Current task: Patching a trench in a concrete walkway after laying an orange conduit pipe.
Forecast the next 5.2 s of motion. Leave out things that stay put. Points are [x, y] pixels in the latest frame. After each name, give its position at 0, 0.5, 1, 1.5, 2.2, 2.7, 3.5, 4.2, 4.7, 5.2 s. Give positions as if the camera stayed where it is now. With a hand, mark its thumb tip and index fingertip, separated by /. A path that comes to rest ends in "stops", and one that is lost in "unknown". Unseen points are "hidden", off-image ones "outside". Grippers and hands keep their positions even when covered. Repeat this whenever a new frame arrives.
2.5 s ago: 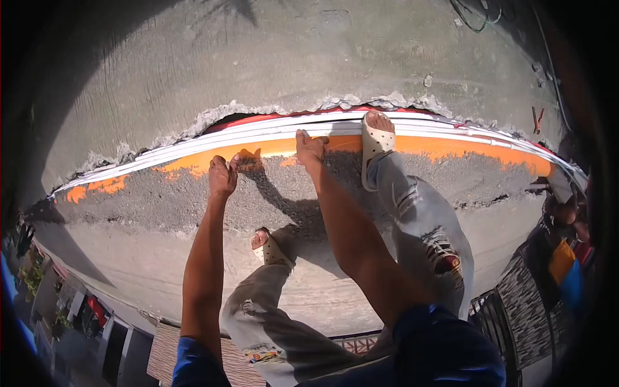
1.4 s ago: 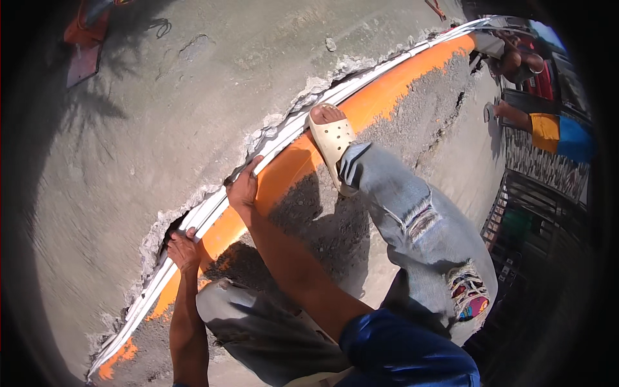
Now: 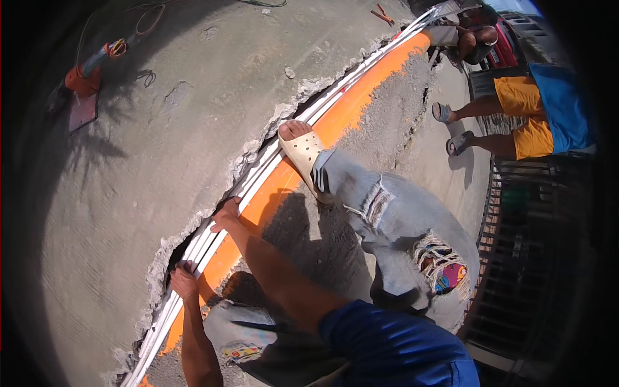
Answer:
bundle of thin white conduit pipes: [247, 189] [240, 198] [217, 223] [248, 201] [239, 202] [245, 198] [238, 213] [217, 238] [217, 235] [213, 233]
right hand: [219, 218]/[231, 209] [212, 229]/[223, 218] [211, 220]/[232, 213] [225, 220]/[227, 216] [224, 245]/[225, 229] [225, 230]/[222, 221] [228, 231]/[216, 231] [218, 228]/[222, 222] [217, 213]/[218, 213] [221, 209]/[223, 210]

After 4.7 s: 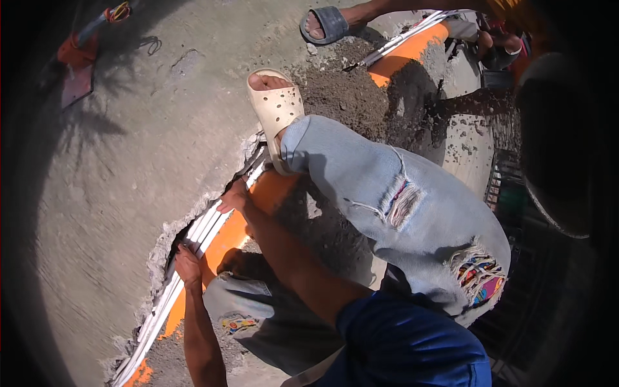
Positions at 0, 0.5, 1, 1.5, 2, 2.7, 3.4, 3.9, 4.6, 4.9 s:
bundle of thin white conduit pipes: [221, 215] [216, 211] [212, 211] [211, 223] [189, 261] [182, 266] [180, 256] [171, 261] [163, 271] [159, 284]
left hand: [188, 242]/[184, 246] [190, 236]/[187, 239] [191, 234]/[187, 236] [197, 234]/[192, 233] [193, 237]/[188, 235] [198, 234]/[188, 233] [193, 230]/[189, 229] [194, 232]/[184, 229] [176, 233]/[176, 232] [178, 244]/[177, 243]
right hand: [220, 191]/[221, 191] [225, 188]/[226, 188] [230, 196]/[234, 187] [218, 217]/[227, 218] [220, 245]/[230, 250] [234, 248]/[240, 244] [286, 244]/[295, 234] [570, 231]/[572, 216] [446, 208]/[448, 206] [360, 148]/[356, 131]

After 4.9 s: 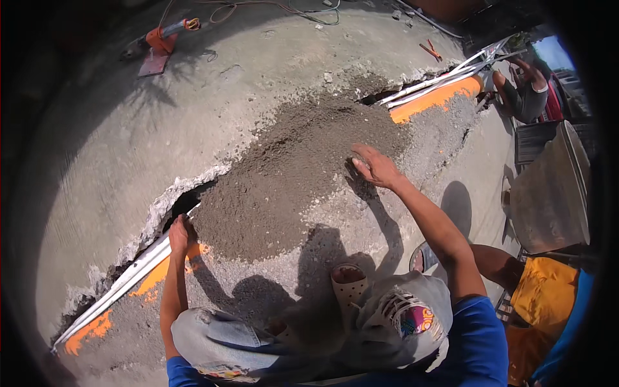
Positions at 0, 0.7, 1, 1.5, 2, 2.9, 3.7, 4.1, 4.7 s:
bundle of thin white conduit pipes: [157, 253] [133, 275] stops
pile of dark sand and gravel mix: [290, 169] [289, 185] [285, 186] [286, 179] [266, 186] [260, 178] [275, 162] [276, 171] [288, 172]
left hand: [185, 216]/[186, 218] outside outside outside outside outside outside outside outside
right hand: [358, 159]/[356, 147] [289, 130]/[281, 123] [263, 180]/[254, 164] [263, 203]/[269, 176] [207, 235]/[210, 206] [225, 214]/[236, 185] [191, 232]/[183, 233] [288, 174]/[296, 152] [230, 186]/[244, 172]

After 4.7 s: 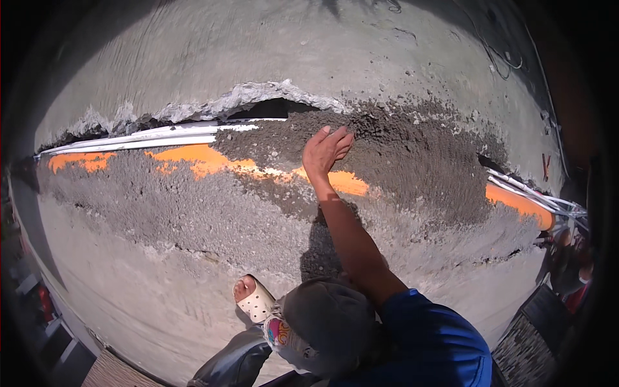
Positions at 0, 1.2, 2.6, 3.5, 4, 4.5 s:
pile of dark sand and gravel mix: [377, 155] [395, 155] [379, 159] [404, 158] [405, 159] [424, 159]
left hand: outside/[137, 386] [151, 386]/[125, 349] outside/[134, 379] [155, 383]/[130, 351] [152, 363]/[130, 327] [149, 339]/[131, 305]
right hand: [324, 126]/[345, 124] [484, 158]/[488, 153] [255, 126]/[282, 106] [436, 160]/[447, 149] [442, 115]/[444, 98] [435, 181]/[452, 163]

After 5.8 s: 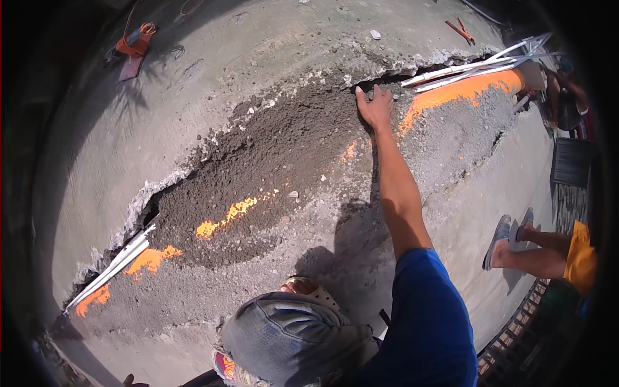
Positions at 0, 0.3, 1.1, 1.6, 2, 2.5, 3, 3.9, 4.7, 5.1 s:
pile of dark sand and gravel mix: [266, 160] [276, 156] [269, 164] [237, 190] [218, 198] [201, 200] [214, 193] [221, 193] [200, 201] [198, 202]
left hand: [124, 373]/[135, 378] outside/[140, 382] outside outside outside outside outside outside outside outside
right hand: [359, 91]/[381, 82] [283, 204]/[295, 175] [386, 159]/[402, 147] [273, 257]/[265, 215] [227, 253]/[202, 232] [233, 283]/[214, 255] [164, 235]/[159, 209] [193, 218]/[195, 190] [151, 266]/[143, 263] [208, 283]/[193, 278]

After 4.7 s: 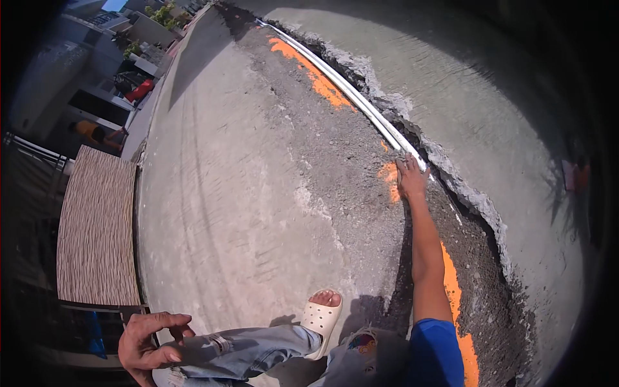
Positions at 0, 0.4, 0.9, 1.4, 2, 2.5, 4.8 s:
pile of dark sand and gravel mix: [469, 261] [478, 272] [485, 317] [495, 337] [497, 326] [484, 301] hidden
left hand: [186, 361]/[180, 315] [173, 344]/[178, 306] [206, 251]/[210, 231] [293, 206]/[299, 190] [272, 202]/[286, 187] [214, 202]/[216, 196] [135, 27]/[154, 5]
right hand: [391, 179]/[390, 165] [389, 268]/[390, 246] [450, 260]/[458, 248] outside [484, 381]/outside [506, 379]/outside [105, 7]/[118, 2]

